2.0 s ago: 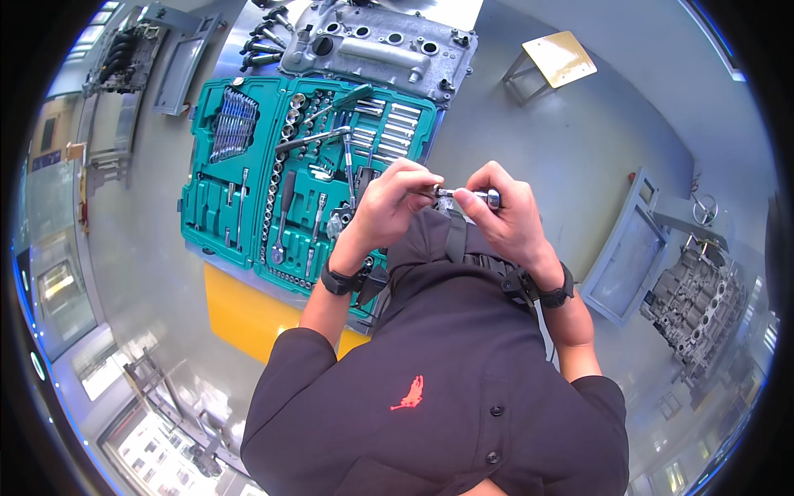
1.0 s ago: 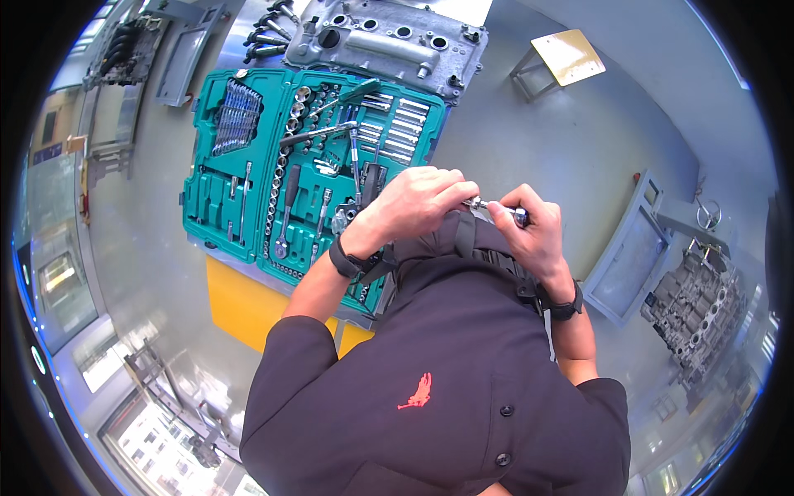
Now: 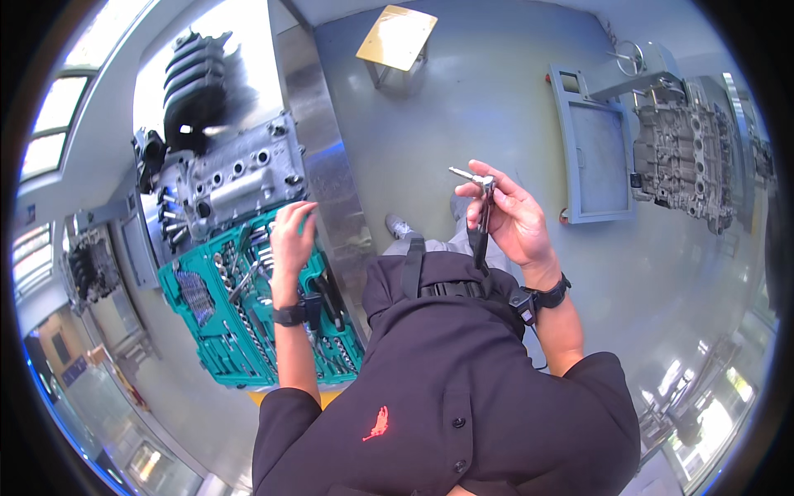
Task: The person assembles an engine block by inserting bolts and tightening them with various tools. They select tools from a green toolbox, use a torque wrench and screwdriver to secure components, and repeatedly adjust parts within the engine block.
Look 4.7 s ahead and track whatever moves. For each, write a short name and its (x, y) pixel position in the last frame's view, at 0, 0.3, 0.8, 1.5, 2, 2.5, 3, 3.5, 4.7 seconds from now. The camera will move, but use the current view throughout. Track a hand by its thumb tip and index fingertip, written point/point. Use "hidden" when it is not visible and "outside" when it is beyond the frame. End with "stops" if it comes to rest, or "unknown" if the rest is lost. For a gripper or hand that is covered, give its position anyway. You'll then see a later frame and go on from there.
ratchet wrench with black handle: (484, 217) (560, 189) (639, 175) (696, 135) (727, 177) (723, 164) (714, 160) (722, 165) (732, 167)
long chrome socket: hidden hidden (635, 154) (683, 121) hidden hidden hidden hidden hidden
left hand: (315, 219)/(315, 206) (527, 158)/(538, 146) (635, 151)/(634, 150) (681, 117)/(681, 117) (686, 117)/(685, 119) (715, 120)/(715, 122) (722, 126)/(721, 126) (726, 137)/(725, 137) (732, 162)/(732, 162)
right hand: (506, 187)/(475, 165) (572, 168)/(552, 157) (647, 170)/(636, 162) (698, 136)/(696, 134) (730, 176)/(729, 178) (725, 164)/(722, 164) (714, 154)/(713, 164) (725, 165)/(720, 166) (733, 170)/(730, 166)

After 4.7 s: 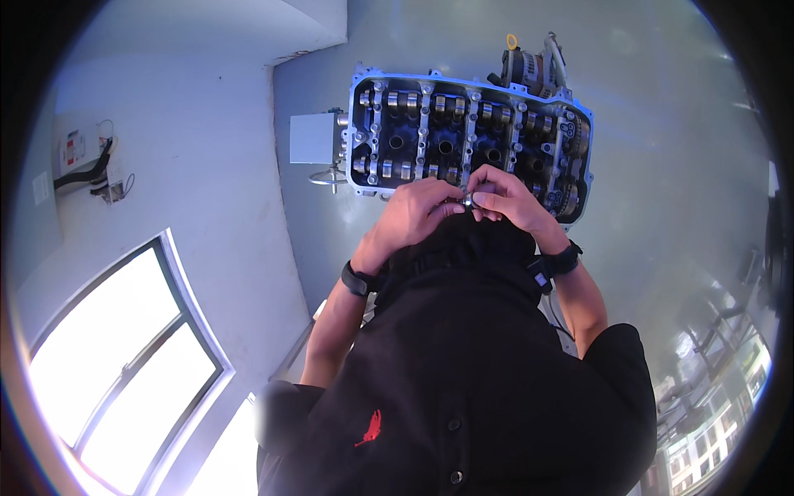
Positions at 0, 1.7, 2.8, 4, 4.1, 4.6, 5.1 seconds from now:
ratchet wrench with black handle: (470, 206) (539, 188) (539, 186) (469, 150) (473, 145) (459, 158) (468, 151)
left hand: (460, 211)/(461, 197) (442, 150)/(440, 140) (448, 156)/(442, 146) stops
right hand: (477, 197)/(470, 196) (547, 177)/(540, 172) (548, 169)/(539, 164) (468, 157)/(463, 147) (469, 153)/(464, 143) (460, 161)/(456, 155) (461, 163)/(463, 146)

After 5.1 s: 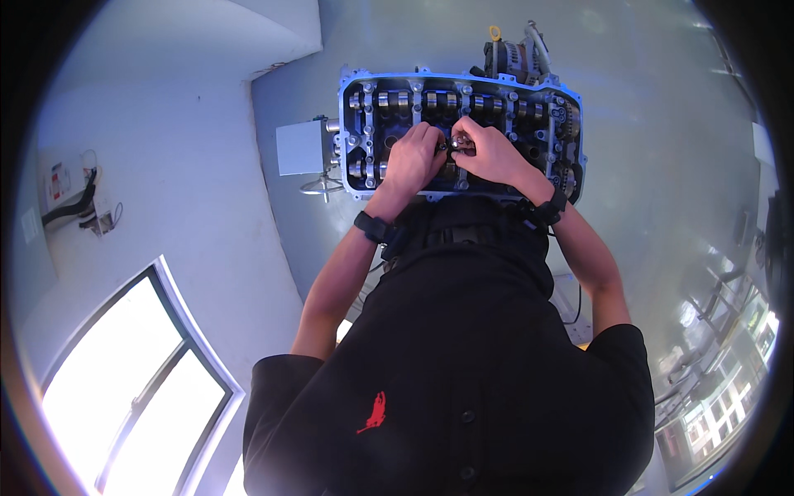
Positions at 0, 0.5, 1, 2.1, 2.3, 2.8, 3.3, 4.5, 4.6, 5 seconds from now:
right hand: (458, 157)/(457, 140) (457, 153)/(464, 142) (458, 154)/(465, 145) (454, 150)/(463, 146) (465, 147)/(474, 142) (461, 159)/(459, 148) stops

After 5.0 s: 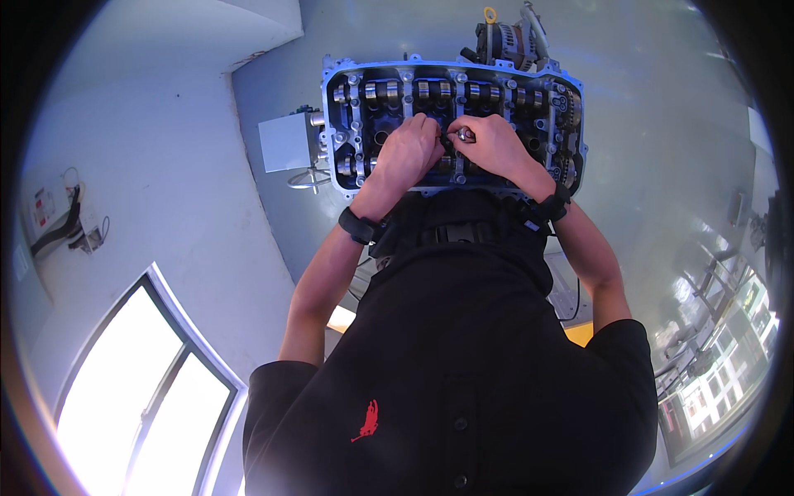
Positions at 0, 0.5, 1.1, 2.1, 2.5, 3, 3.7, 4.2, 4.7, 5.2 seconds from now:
ratchet wrench with black handle: (465, 135) (486, 120) (454, 132) (519, 166) (531, 195) (539, 196) (542, 189) (551, 187) (552, 186) (520, 197)
long chrome socket: hidden (376, 141) hidden hidden hidden hidden hidden hidden (427, 190) hidden
left hand: (440, 148)/(433, 137) (396, 134)/(388, 127) (396, 150)/(393, 146) (399, 167)/(397, 162) (425, 157)/(429, 137) (430, 154)/(423, 139) (429, 146)/(417, 138) (428, 146)/(428, 134) (445, 192)/(443, 175) (446, 179)/(445, 167)
right hand: (455, 138)/(456, 132) (470, 127)/(474, 117) (445, 138)/(454, 128) (510, 141)/(505, 135) (532, 171)/(528, 161) (540, 172)/(537, 162) (535, 165)/(533, 155) (548, 164)/(545, 154) (526, 189)/(519, 177) (504, 209)/(509, 207)

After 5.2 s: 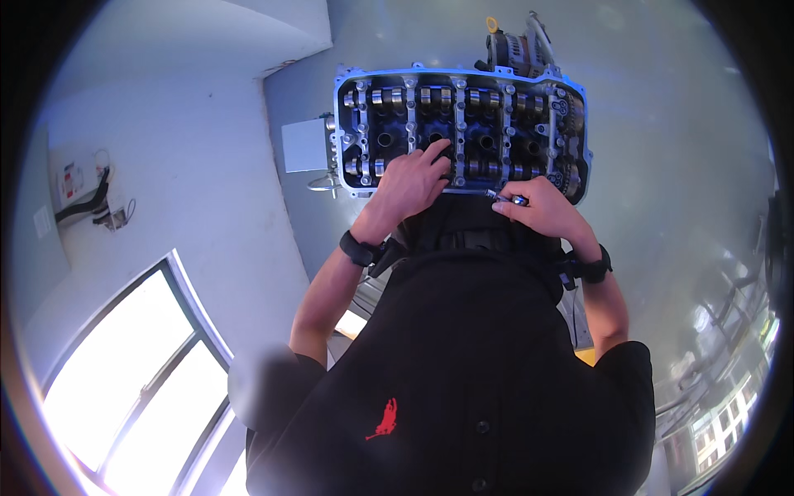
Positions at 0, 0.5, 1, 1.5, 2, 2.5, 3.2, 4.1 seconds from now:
ratchet wrench with black handle: (517, 200) (528, 193) (529, 189) (528, 185) (536, 186) (536, 186) (539, 186) (488, 202)
left hand: (447, 182)/(446, 170) (447, 169)/(446, 153) (452, 167)/(471, 127) (456, 164)/(469, 127) (458, 190)/(475, 167) (475, 190)/(486, 155) (460, 193)/(479, 160) (451, 208)/(450, 190)
right hand: (500, 210)/(507, 210) (508, 196)/(515, 199) (510, 192)/(513, 191) (511, 186)/(515, 190) (515, 186)/(520, 189) (518, 185)/(522, 189) (521, 181)/(525, 189) (470, 207)/(480, 208)

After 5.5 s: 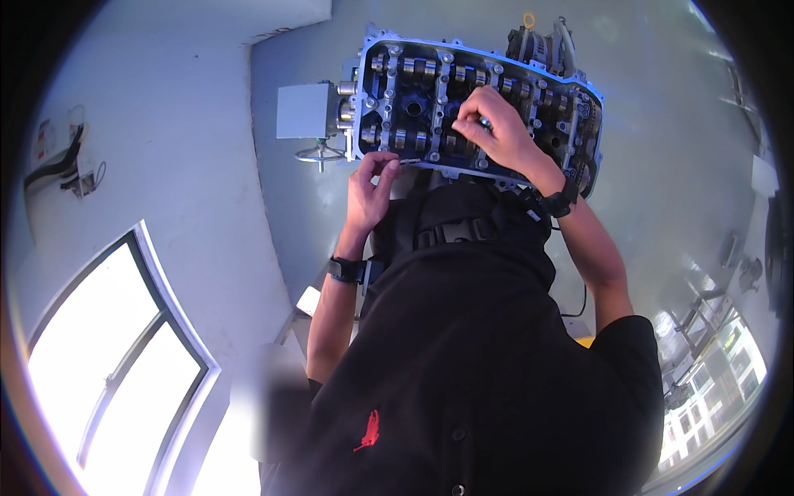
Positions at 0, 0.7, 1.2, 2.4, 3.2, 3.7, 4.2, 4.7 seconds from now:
ratchet wrench with black handle: (484, 123) (476, 119) (472, 123) (566, 180) (492, 282) (478, 330) (473, 366) (456, 392)
long chrome socket: (399, 162) (395, 166) hidden (412, 154) (482, 189) (508, 277) (500, 357) (489, 405)
left hand: (396, 164)/(394, 160) (401, 167)/(397, 162) (399, 169)/(396, 164) (412, 155)/(418, 157) (484, 202)/(494, 186) (506, 281)/(513, 275) (498, 360)/(504, 355) (483, 406)/(486, 405)
right hand: (459, 126)/(469, 118) (470, 124)/(477, 113) (473, 129)/(476, 120) (562, 177)/(566, 175) (483, 275)/(484, 273) (479, 331)/(478, 321) (472, 369)/(472, 362) (462, 393)/(454, 390)

